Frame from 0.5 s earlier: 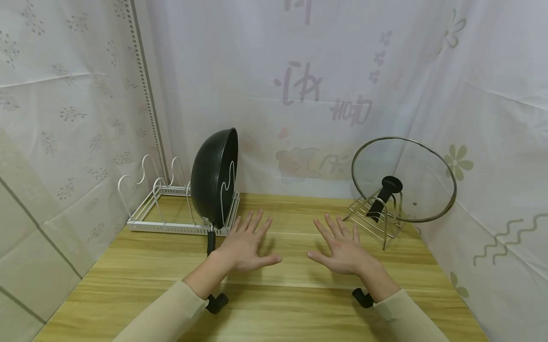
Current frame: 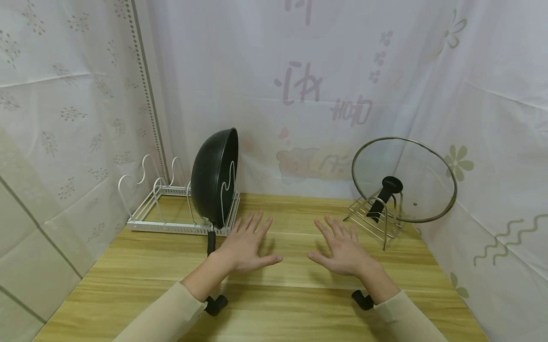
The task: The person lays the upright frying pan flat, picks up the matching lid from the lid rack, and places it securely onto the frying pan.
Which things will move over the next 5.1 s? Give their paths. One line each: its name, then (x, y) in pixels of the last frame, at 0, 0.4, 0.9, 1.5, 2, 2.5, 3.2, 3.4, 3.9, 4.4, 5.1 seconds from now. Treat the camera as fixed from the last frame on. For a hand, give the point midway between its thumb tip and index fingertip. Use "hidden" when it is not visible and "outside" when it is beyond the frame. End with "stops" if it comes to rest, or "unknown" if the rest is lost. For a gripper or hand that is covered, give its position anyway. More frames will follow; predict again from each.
left hand: (270, 238) (269, 239) (263, 237) (258, 237) (253, 238) (247, 240) (212, 231) (200, 228) (205, 242) (214, 260) (217, 272)
right hand: (306, 237) (309, 235) (307, 234) (302, 232) (298, 232) (294, 232) (282, 226) (277, 226) (270, 223) (262, 221) (233, 227)

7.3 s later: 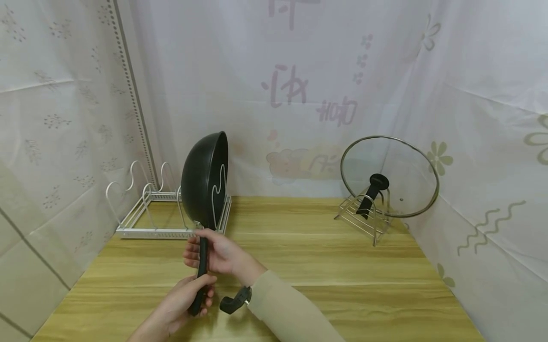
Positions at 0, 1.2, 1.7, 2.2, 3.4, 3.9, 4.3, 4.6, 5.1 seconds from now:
black frying pan: (205, 183) (205, 183) (205, 182) (205, 183) (204, 183) (205, 178) (204, 175) (204, 173) (204, 170)

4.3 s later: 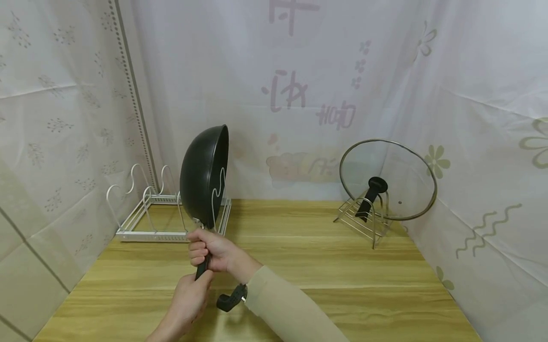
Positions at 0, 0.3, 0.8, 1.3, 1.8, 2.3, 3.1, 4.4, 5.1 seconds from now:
black frying pan: (205, 178) (204, 176) (205, 173) (205, 170) (206, 167) (208, 164) (207, 158) (210, 144) (221, 143)
left hand: (199, 285) (199, 284) (200, 283) (199, 281) (199, 280) (199, 279) (198, 277) (199, 272) (207, 270)
right hand: (186, 242) (186, 240) (186, 239) (187, 237) (188, 235) (187, 233) (187, 231) (188, 224) (197, 222)

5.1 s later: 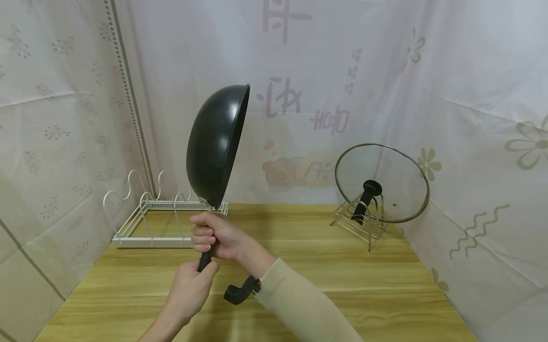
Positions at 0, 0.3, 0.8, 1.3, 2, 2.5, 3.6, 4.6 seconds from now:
black frying pan: (217, 147) (222, 148) (231, 152) (241, 157) (250, 161) (257, 162) (267, 170) (273, 175)
left hand: (204, 274) (208, 274) (214, 277) (220, 279) (225, 279) (226, 278) (229, 275) (228, 273)
right hand: (193, 226) (198, 226) (204, 225) (214, 226) (222, 225) (227, 223) (234, 221) (238, 222)

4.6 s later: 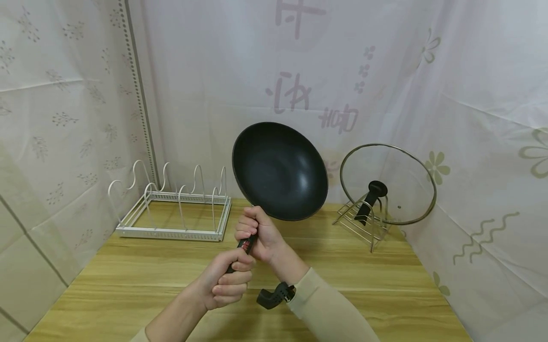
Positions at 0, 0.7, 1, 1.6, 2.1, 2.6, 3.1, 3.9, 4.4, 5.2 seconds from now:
black frying pan: (280, 172) (284, 176) (287, 178) (290, 182) (291, 187) (290, 190) (290, 193) (289, 196) (288, 199) (287, 203)
left hand: (232, 268) (233, 265) (234, 263) (235, 261) (237, 264) (242, 266) (249, 269) (261, 273) (266, 276) (270, 279)
right hand: (244, 217) (247, 216) (249, 216) (251, 217) (253, 220) (256, 223) (260, 227) (265, 230) (266, 234) (268, 238)

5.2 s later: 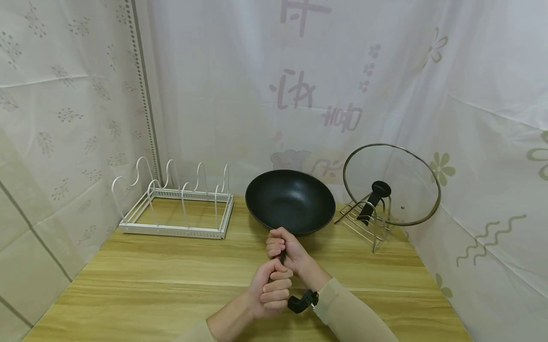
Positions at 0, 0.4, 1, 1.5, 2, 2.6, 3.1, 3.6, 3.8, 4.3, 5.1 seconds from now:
left hand: (272, 277) (274, 279) (274, 281) (273, 280) (272, 281) (273, 281) (275, 280) (279, 275) (274, 275) (254, 267) (262, 254)
right hand: (270, 237) (271, 239) (271, 241) (271, 241) (271, 241) (268, 242) (266, 242) (265, 245) (270, 247) (292, 250) (321, 226)

